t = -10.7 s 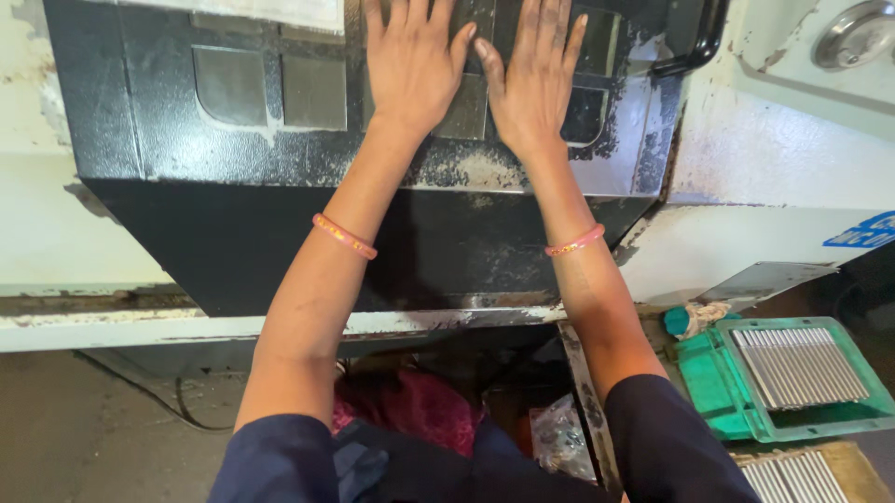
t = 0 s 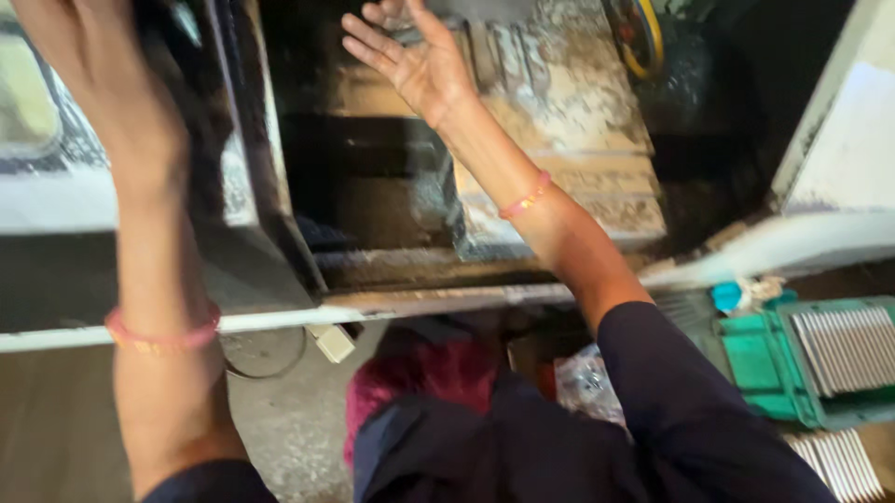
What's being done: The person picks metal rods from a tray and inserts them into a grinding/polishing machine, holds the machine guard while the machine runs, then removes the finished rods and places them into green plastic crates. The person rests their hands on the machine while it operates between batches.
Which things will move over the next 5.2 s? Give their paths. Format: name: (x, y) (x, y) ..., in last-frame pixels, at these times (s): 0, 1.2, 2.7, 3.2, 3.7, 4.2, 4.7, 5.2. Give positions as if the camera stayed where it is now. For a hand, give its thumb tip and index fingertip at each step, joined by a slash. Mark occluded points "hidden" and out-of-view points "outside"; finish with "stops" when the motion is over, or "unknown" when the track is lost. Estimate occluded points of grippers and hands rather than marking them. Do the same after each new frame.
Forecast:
black sliding machine door with windows and handle: hidden outside hidden (114, 208) outside (21, 3) outside outside
right hand: outside/(390, 2) outside unknown

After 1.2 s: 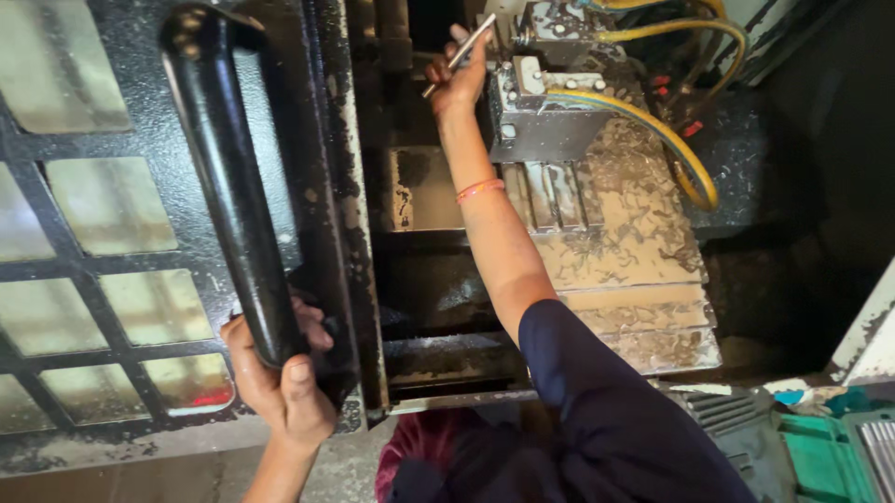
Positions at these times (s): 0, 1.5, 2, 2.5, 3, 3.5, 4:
black sliding machine door with windows and handle: (147, 251) hidden (252, 410) (175, 364) (195, 271) (227, 226) (168, 280)
shiny machined metal rod: hidden hidden hidden hidden (435, 54) (432, 58) (452, 61)
metal rod blank: (460, 56) hidden hidden hidden (423, 48) stops

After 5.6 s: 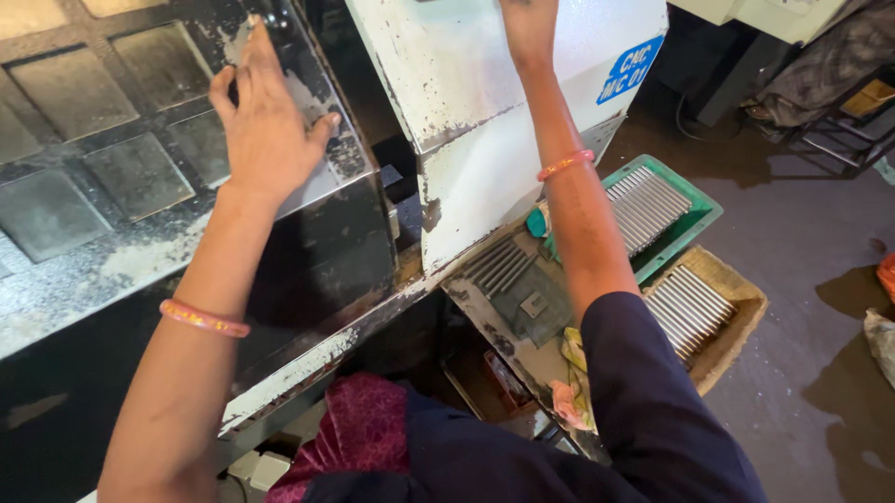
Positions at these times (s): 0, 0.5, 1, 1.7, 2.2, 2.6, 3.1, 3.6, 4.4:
black sliding machine door with windows and handle: (140, 196) (252, 306) stops
shiny machined metal rod: hidden (561, 163) (534, 310) (427, 320) (371, 331) (375, 336) (410, 321) (574, 292) (599, 265)
small flat notched metal gauge: (533, 303) (533, 303) (481, 315) (411, 331) (350, 341) (357, 340) (393, 316) (433, 331) (538, 338)

